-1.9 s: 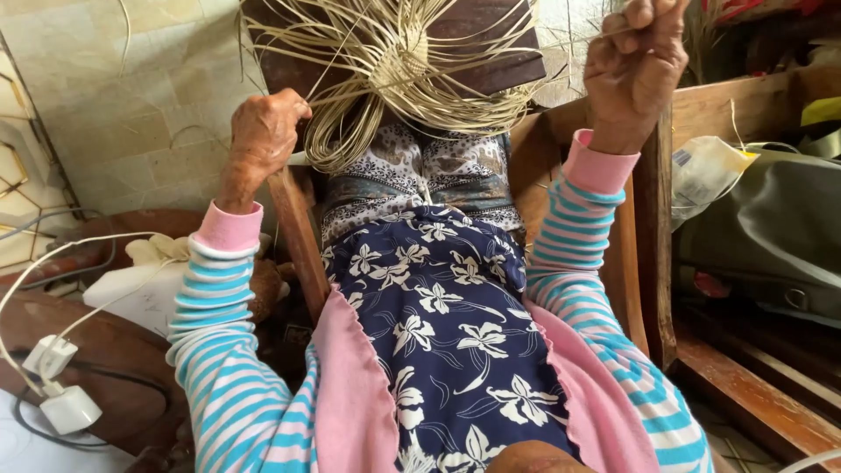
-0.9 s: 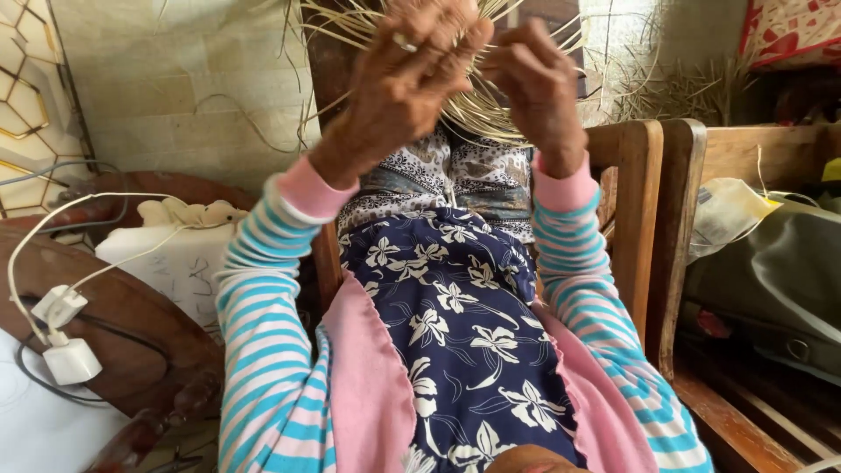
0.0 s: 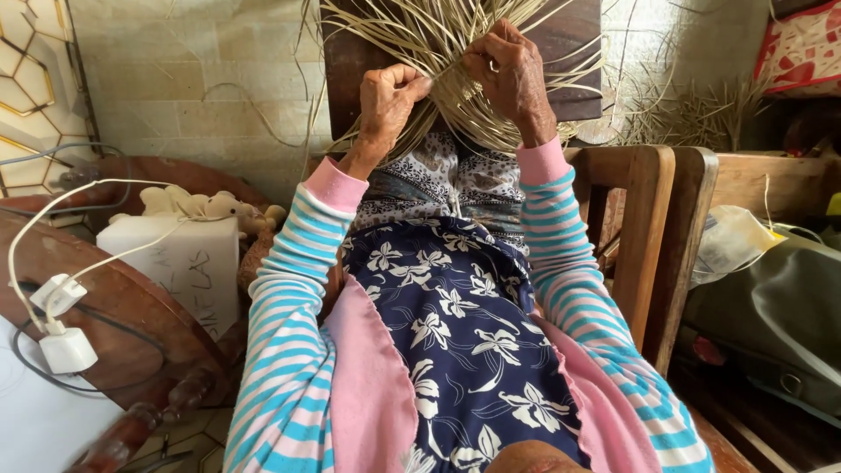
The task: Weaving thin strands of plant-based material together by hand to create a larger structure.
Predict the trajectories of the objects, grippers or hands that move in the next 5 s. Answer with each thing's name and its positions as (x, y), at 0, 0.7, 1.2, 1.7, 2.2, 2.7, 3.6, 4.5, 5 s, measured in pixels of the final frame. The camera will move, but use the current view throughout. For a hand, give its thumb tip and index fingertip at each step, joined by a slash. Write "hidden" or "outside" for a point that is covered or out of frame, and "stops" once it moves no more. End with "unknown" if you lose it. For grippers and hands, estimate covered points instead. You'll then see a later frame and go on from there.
right hand: (468, 53)/(469, 56) (470, 51)/(471, 54) (434, 66)/(437, 68) (438, 67)/(443, 68) (530, 20)/(528, 10) unknown

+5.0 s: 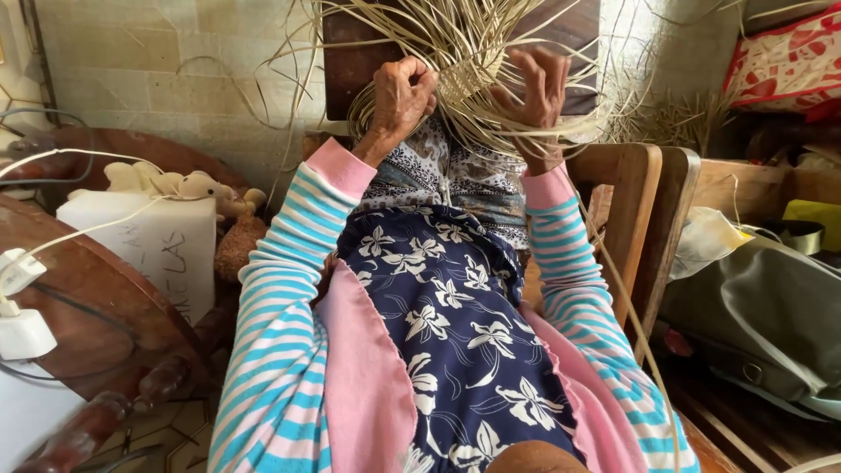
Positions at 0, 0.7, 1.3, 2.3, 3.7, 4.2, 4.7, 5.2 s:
woven straw piece with long loose strands: (467, 79) (461, 83) (453, 81) (447, 90) (455, 92) (454, 96) (459, 101) (458, 104)
left hand: (438, 69)/(434, 84) (436, 69)/(435, 83) (439, 72)/(435, 82) (437, 68)/(435, 71) (449, 73)/(449, 76) (454, 79)/(449, 75) (456, 79)/(461, 68) (451, 79)/(447, 83)
right hand: (489, 86)/(511, 55) (441, 80)/(444, 69) (427, 73)/(429, 64) (435, 83)/(436, 82) (443, 54)/(448, 55) (448, 78)/(452, 80) (441, 62)/(446, 56) (463, 87)/(459, 82)

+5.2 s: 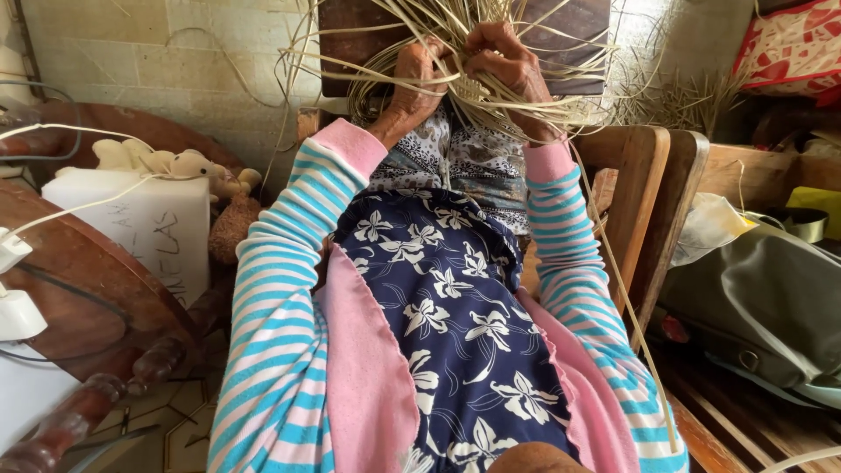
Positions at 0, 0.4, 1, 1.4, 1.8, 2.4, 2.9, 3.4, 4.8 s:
woven straw piece with long loose strands: (464, 84) (468, 85) (471, 90) (472, 90) (477, 92) (478, 92) (478, 94) (463, 86) (451, 63)
left hand: (456, 57)/(452, 61) (473, 60)/(460, 63) (454, 67)/(438, 76) (468, 73)/(438, 68) (462, 68)/(441, 80) (465, 73)/(448, 60) (478, 71)/(454, 79) (464, 47)/(466, 52) (461, 49)/(445, 54)
right hand: (470, 65)/(466, 61) (455, 39)/(459, 40) (469, 60)/(470, 51) (461, 46)/(468, 44) (489, 56)/(483, 47) (487, 39)/(481, 58) (472, 42)/(483, 43) (430, 114)/(453, 38) (427, 84)/(429, 71)

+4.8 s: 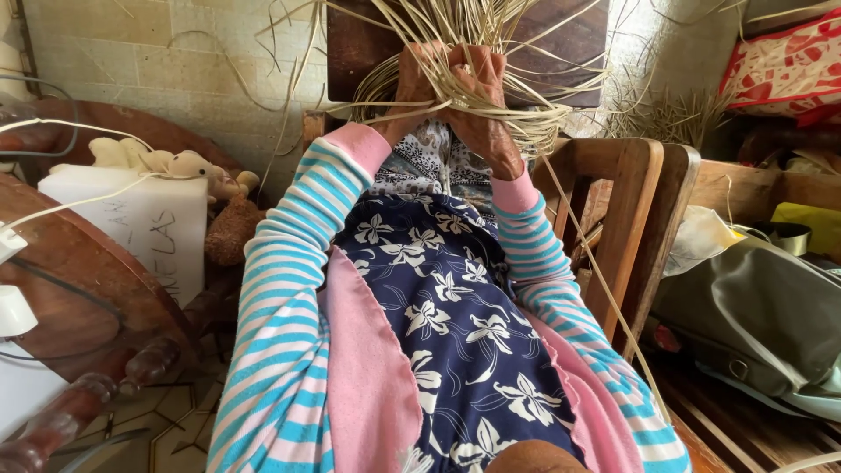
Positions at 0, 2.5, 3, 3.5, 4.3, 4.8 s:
woven straw piece with long loose strands: (453, 72) (473, 79) stops
thin straw strand: hidden hidden hidden hidden (334, 122) (404, 155)
right hand: (431, 91)/(433, 79) (477, 124)/(476, 104) (548, 151)/(589, 145) (491, 159)/(532, 113) (511, 142)/(524, 110) (444, 173)/(440, 171)

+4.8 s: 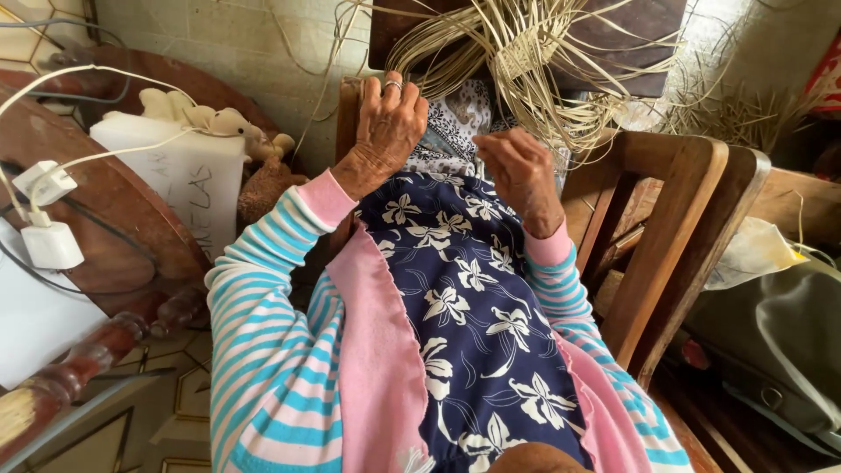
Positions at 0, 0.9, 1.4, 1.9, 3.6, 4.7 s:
thin straw strand: (440, 121) (415, 137) (447, 66) (465, 132) (405, 94) (457, 46)
left hand: (406, 99)/(410, 108) (413, 130)/(407, 135) (341, 63)/(342, 77) (456, 128)/(453, 135) outside (489, 74)/(485, 77)
right hand: (481, 144)/(477, 142) (421, 152)/(424, 149) (786, 285)/(781, 271) (471, 132)/(470, 133) (729, 227)/(706, 225) (511, 70)/(501, 78)

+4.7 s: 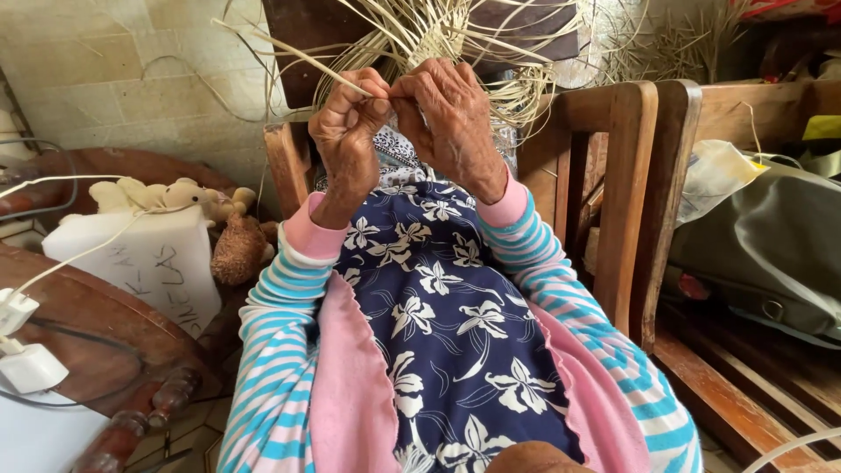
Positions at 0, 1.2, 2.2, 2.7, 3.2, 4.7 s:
thin straw strand: (344, 80) (303, 86) (322, 129) (341, 124) (314, 135) outside
left hand: (385, 96)/(383, 100) (337, 97)/(340, 95) unknown
right hand: (402, 88)/(396, 97) (394, 98)/(390, 99) (467, 248)/(433, 247) (458, 239)/(453, 240) (450, 259)/(447, 263) (568, 54)/(546, 72)

